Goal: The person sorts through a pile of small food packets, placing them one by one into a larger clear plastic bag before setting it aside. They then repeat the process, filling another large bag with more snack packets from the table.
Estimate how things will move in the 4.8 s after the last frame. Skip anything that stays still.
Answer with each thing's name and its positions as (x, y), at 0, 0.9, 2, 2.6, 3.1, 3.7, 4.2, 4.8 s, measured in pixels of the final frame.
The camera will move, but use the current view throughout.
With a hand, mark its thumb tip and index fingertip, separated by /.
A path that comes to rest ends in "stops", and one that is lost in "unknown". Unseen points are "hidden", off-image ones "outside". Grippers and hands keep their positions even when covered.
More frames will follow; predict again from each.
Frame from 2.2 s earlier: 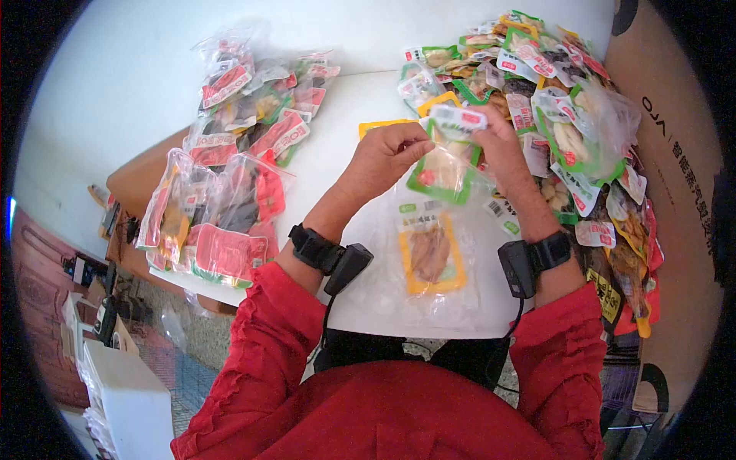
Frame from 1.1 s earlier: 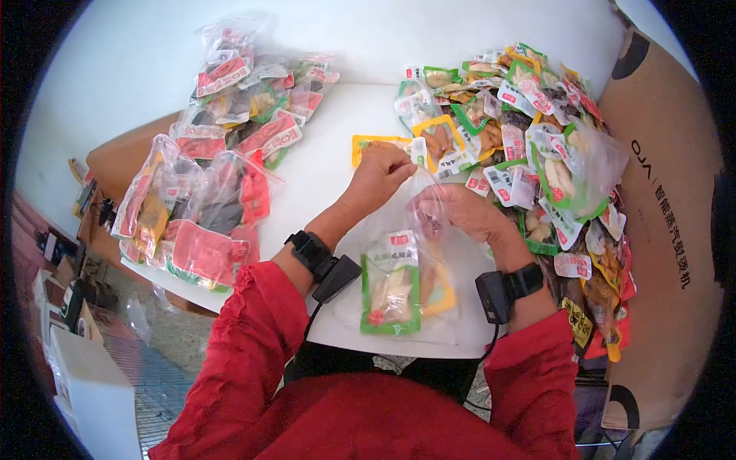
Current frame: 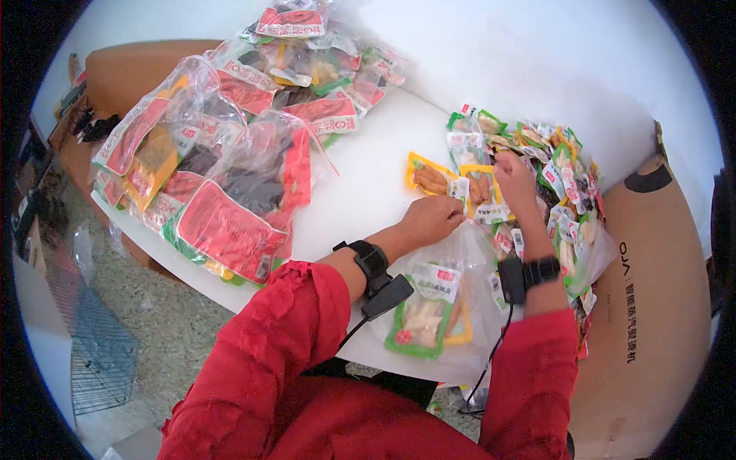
clear zip bag with snack packets: (443, 293) (444, 292) (440, 294) (439, 294) (436, 295) (427, 296) (429, 301) (431, 304)
empty clear zip bag: hidden (497, 90) (409, 151) stops
green packet of white round chunks: (466, 149) (466, 149) (461, 145) (485, 138) (495, 186) (465, 198) (456, 224) (463, 224)
left hand: (463, 218)/(453, 218) (462, 219)/(454, 218) (468, 213)/(459, 209) (465, 212)/(459, 209) (460, 185)/(468, 206) (457, 182)/(464, 185) (463, 204)/(464, 206) (462, 185)/(468, 197)
right hand: (496, 165)/(500, 158) (559, 93)/(554, 84) (464, 156)/(477, 136) (484, 133)/(495, 137) (508, 190)/(503, 186) (490, 195)/(478, 191) (481, 196)/(476, 191) (489, 198)/(477, 192)

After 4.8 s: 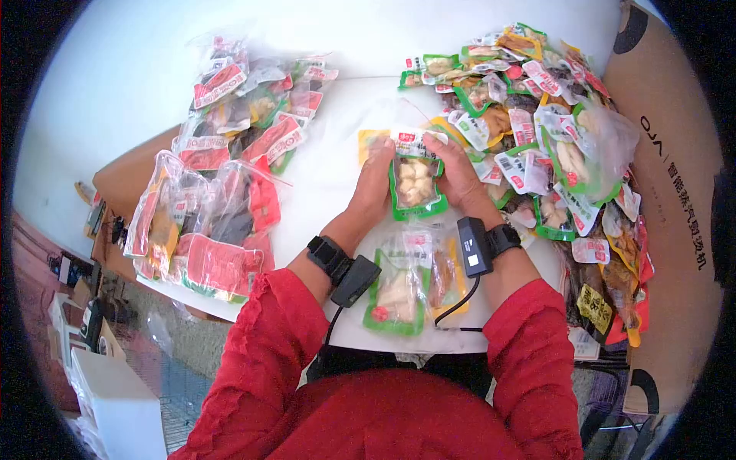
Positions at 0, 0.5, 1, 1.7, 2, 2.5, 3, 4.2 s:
green packet of white round chunks: (416, 176) (420, 178) (425, 180) (427, 180) (429, 180) (430, 178) (434, 168) (434, 151)
left hand: (390, 139)/(412, 147) (401, 148)/(416, 145) (415, 165)/(424, 155) (411, 160)/(422, 158) (412, 167)/(423, 159) (418, 173)/(430, 158) (420, 186)/(433, 156) (417, 169)/(429, 154)
right hand: (431, 136)/(419, 137) (434, 135)/(425, 138) (437, 135)/(428, 138) (441, 134)/(432, 132) (441, 134)/(432, 133) (445, 132)/(435, 133) (453, 127)/(442, 126) (461, 124)/(449, 121)

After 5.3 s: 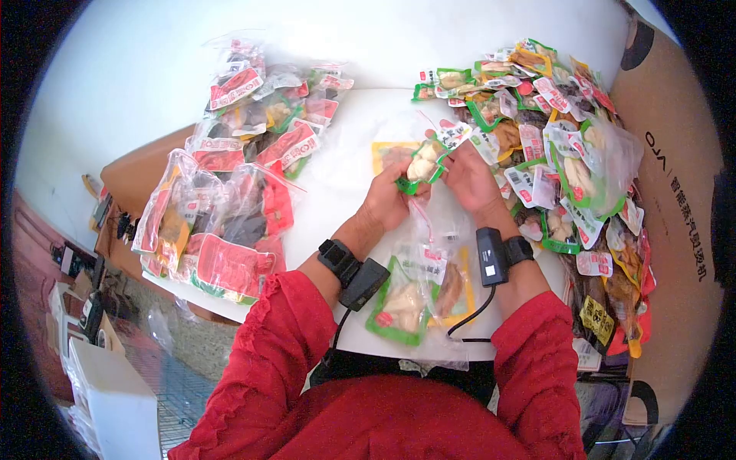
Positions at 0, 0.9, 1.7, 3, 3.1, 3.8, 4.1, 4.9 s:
clear zip bag with snack packets: (428, 274) (427, 278) (427, 278) (429, 257) (427, 257) (427, 265) (427, 268) (431, 262)
green packet of white round chunks: (430, 159) (448, 155) (449, 153) (436, 189) (435, 186) (453, 284) stops
left hand: (408, 159)/(425, 162) (434, 167)/(447, 173) (433, 171)/(443, 179) (437, 171)/(435, 178) (428, 165)/(423, 165) (424, 157)/(416, 167) (429, 172)/(422, 182) (434, 186)/(435, 190)
right hand: (465, 136)/(445, 131) (473, 141)/(468, 136) (483, 138)/(471, 134) (454, 146)/(442, 137) (454, 149)/(442, 140) (438, 222)/(435, 226) (443, 205)/(439, 213) (451, 206)/(455, 212)

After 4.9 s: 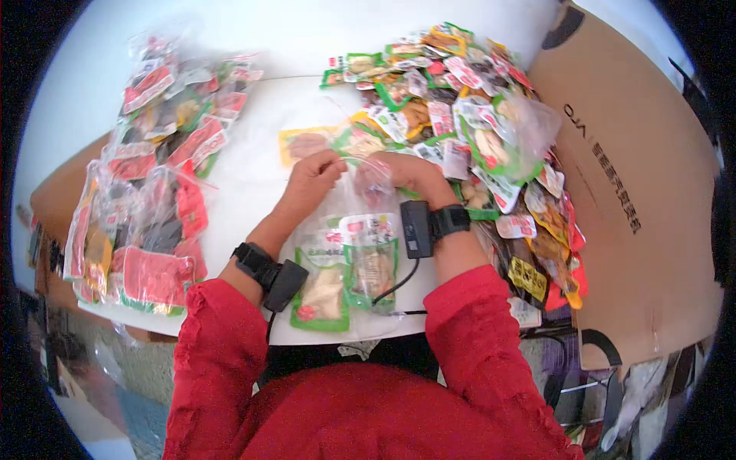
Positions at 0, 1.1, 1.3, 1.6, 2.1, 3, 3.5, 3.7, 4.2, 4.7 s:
clear zip bag with snack packets: (347, 244) (349, 248) (348, 248) (347, 247) (349, 256) (351, 250) (350, 252) (344, 254) (346, 263) (342, 264)
clear packet with dark duck leg: hidden hidden hidden hidden hidden hidden (464, 40) (405, 75) (354, 174) (352, 179)
left hand: (342, 167)/(344, 172) (343, 168)/(343, 177) (343, 171)/(343, 176) (343, 171)/(343, 176) (342, 174)/(341, 178) (343, 175)/(339, 175) (344, 169)/(340, 177) (318, 143)/(341, 162) (334, 150)/(345, 158) (329, 152)/(341, 151)
right hand: (362, 186)/(367, 192) (364, 188)/(372, 189) (364, 187)/(371, 191) (364, 187)/(370, 190) (366, 178)/(367, 180) (477, 102)/(476, 98) (472, 36)/(477, 21) (449, 16)/(444, 36) (374, 108)/(366, 117) (361, 135)/(349, 136)

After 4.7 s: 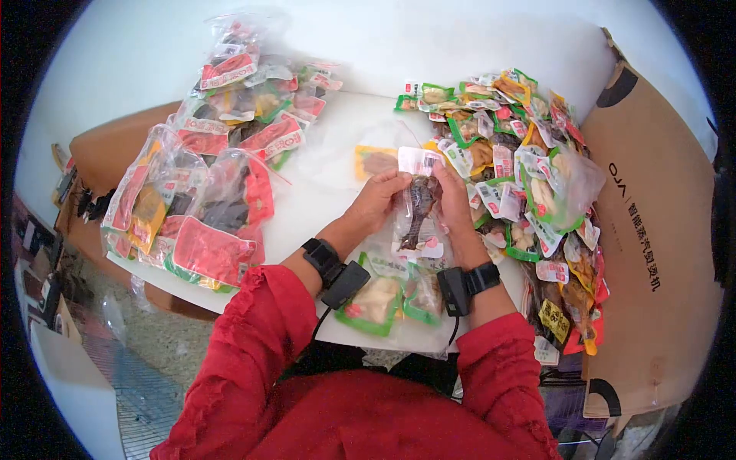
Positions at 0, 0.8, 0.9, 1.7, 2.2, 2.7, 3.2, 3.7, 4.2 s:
clear packet with dark duck leg: (421, 204) (419, 209) (419, 209) (418, 209) (418, 208) (407, 199) (436, 193) (426, 195) (427, 201)
left hand: (406, 175)/(415, 176) (413, 185)/(426, 178) (414, 184)/(426, 177) (411, 182)/(422, 177) (408, 177)/(419, 175) (392, 168)/(406, 168) (398, 161)/(415, 171) (412, 172)/(418, 172) (413, 176)/(420, 175)
right hand: (436, 165)/(424, 164) (442, 167)/(427, 167) (443, 168)/(427, 167) (439, 168)/(423, 170) (440, 168)/(424, 170) (446, 163)/(441, 160) (443, 167)/(426, 165) (438, 178)/(425, 166) (441, 172)/(432, 160)

